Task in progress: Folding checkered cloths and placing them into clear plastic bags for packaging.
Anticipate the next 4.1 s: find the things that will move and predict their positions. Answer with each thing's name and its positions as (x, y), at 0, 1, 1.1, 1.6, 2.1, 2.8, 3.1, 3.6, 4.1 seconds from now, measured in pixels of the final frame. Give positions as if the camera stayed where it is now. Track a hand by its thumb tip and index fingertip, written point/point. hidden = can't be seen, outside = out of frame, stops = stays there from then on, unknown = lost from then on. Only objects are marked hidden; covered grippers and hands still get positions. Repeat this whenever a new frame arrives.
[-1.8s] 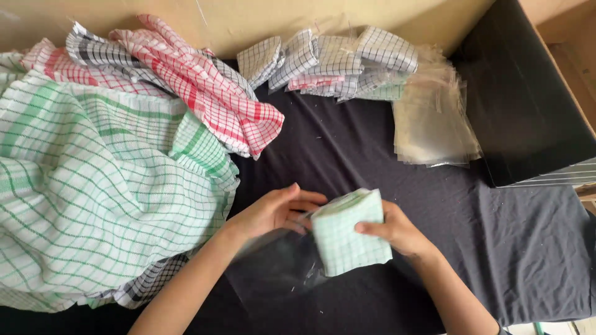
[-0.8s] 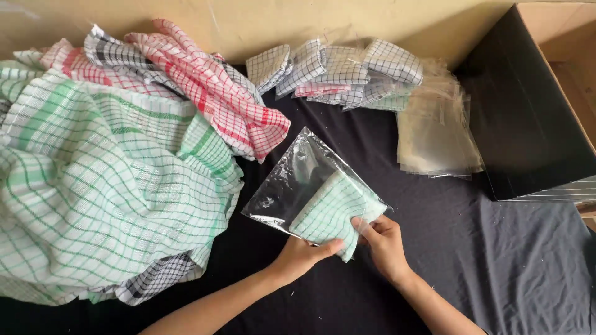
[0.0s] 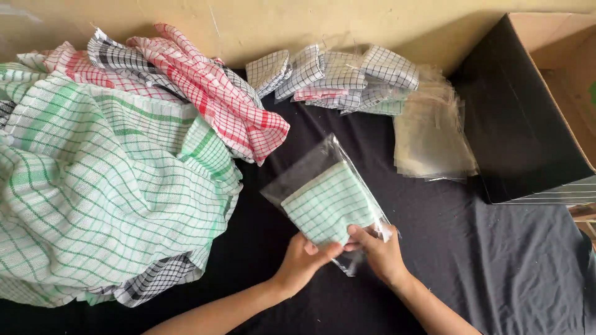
folded green checkered cloth: (329, 207) (328, 222) (328, 222) (319, 222) (322, 226) (321, 252) (326, 248) (360, 180) (382, 45)
clear plastic bag: (326, 200) (345, 224) (344, 224) (337, 222) (332, 223) (321, 234) (334, 223) (370, 159) (387, 54)
left hand: (340, 245)/(345, 226) (313, 206)/(314, 196) (315, 208)/(315, 195) (309, 200)/(305, 190) (327, 232)/(324, 191) (311, 213)/(294, 200) (314, 210)/(312, 201) (319, 222)/(319, 195) (323, 226)/(319, 193)
right hand: (350, 228)/(347, 231) (345, 221)/(354, 229) (351, 225)/(361, 235) (388, 201)/(383, 200) (334, 240)/(340, 200) (368, 209)/(369, 225) (362, 221)/(355, 219) (395, 155)/(387, 157) (370, 155)/(372, 132)

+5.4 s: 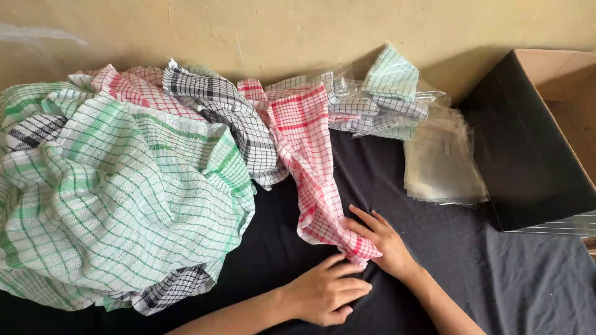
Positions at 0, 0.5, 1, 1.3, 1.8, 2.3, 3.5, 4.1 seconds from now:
red checkered cloth: (315, 172) (324, 185) (361, 217) (365, 248) (359, 250) (355, 271) (341, 254) (356, 262)
left hand: (349, 305)/(368, 287) (315, 228)/(311, 222) (330, 263)/(318, 266) (333, 322)/(327, 324) outside/(346, 332) (329, 321)/(325, 322) (262, 179)/(278, 154) (295, 192)/(287, 181)
right hand: (352, 241)/(348, 216) (387, 240)/(382, 230) (496, 242)/(492, 241) (475, 235)/(465, 240) (383, 221)/(381, 216) (422, 224)/(420, 218) (441, 197)/(444, 200) (447, 199)/(451, 204)

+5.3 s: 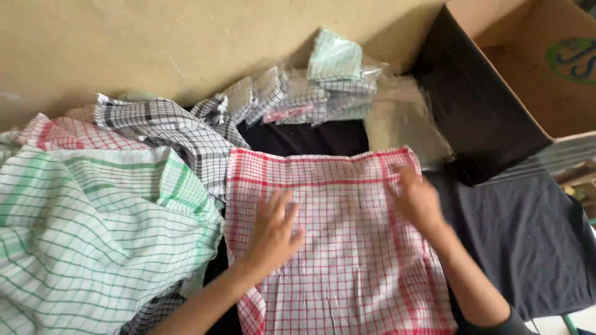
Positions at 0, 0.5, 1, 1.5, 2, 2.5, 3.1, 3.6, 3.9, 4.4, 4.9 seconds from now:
red checkered cloth: (333, 249) (329, 251) (324, 248) (326, 241) (320, 218) (321, 218) (324, 218) (335, 273) (330, 274) (335, 272) (333, 269)
left hand: (304, 227)/(299, 201) (284, 282)/(279, 243) outside (252, 259)/(255, 261) (232, 233)/(243, 224) (227, 233)/(228, 216) (231, 230)/(234, 230) (227, 301)/(231, 282) (235, 275)/(234, 250) (222, 259)/(225, 238) (233, 246)/(236, 224)
right hand: (387, 187)/(391, 169) (374, 225)/(375, 195) (349, 325)/(334, 308) outside/(379, 328) (429, 223)/(413, 218) (413, 273)/(398, 248) (427, 236)/(416, 238) (449, 292)/(443, 266) (439, 299)/(412, 276) (430, 246)/(436, 221) (425, 209)/(420, 212)

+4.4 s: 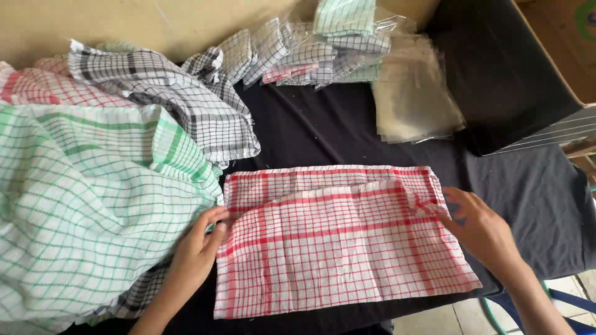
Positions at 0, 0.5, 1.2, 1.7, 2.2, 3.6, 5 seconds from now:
red checkered cloth: (340, 242) (338, 239) (344, 230) (334, 232) (336, 231) (339, 236) (332, 238)
left hand: (224, 230)/(226, 209) (235, 217)/(237, 195) (222, 211)/(243, 184) (283, 231)/(296, 204) (283, 247)/(273, 208) (217, 256)/(241, 247) (240, 238)/(227, 238)
right hand: (435, 217)/(443, 192) (433, 180)/(426, 184) (446, 170)/(437, 171) (412, 208)/(408, 177) (403, 217)/(408, 184) (460, 246)/(447, 244) (423, 223)/(425, 197)

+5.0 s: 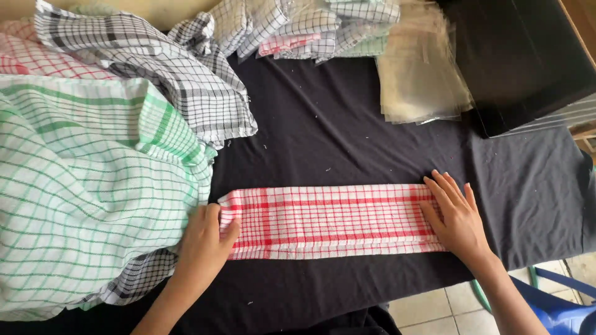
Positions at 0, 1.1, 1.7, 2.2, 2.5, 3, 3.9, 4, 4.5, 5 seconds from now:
red checkered cloth: (331, 221) (301, 217) (357, 209) (359, 206) (347, 209) (345, 209) (304, 207) (316, 204) (334, 201) (335, 202)
left hand: (236, 221)/(222, 221) (213, 239)/(207, 187) (354, 194)/(349, 147) (325, 195)/(335, 170) (339, 198)/(348, 177) (302, 202)/(291, 173) (263, 218)/(264, 172) (287, 215)/(288, 166) (356, 207)/(354, 154) (360, 220)/(361, 179)
right hand: (423, 206)/(427, 180) (315, 210)/(313, 172) (353, 184)/(339, 158) (393, 183)/(392, 173) (352, 172)/(355, 148) (337, 186)/(348, 151) (328, 210)/(326, 173) (338, 194)/(329, 170) (370, 153)/(357, 145) (401, 128)/(401, 114)

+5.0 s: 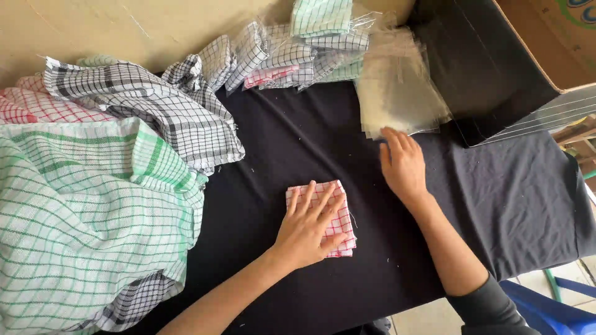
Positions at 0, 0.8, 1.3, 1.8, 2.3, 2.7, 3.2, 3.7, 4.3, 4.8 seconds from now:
red checkered cloth: (321, 220) (319, 221) (316, 220) (320, 220) (324, 218) (342, 195) (397, 197) (352, 220) (346, 256) (346, 258)
clear plastic bag: (399, 88) (372, 113) (272, 167) (297, 176) (289, 279) (280, 250) (279, 264) (264, 266) (261, 258) (257, 258)
left hand: (346, 236)/(344, 195) (342, 228)/(337, 189) (273, 166)/(274, 151) (293, 185)/(294, 165) (292, 252)/(312, 238) (286, 221)/(295, 211) (286, 234)/(294, 224) (295, 215)/(291, 213) (294, 211)/(293, 214) (294, 210)/(296, 214)
right hand: (382, 144)/(381, 131) (389, 155)/(383, 148) (315, 220)/(309, 205) (333, 198)/(338, 180) (338, 207)/(339, 193) (347, 174)/(344, 169) (390, 158)/(387, 149) (346, 189)/(343, 181) (332, 226)/(325, 215) (333, 232)/(325, 216)

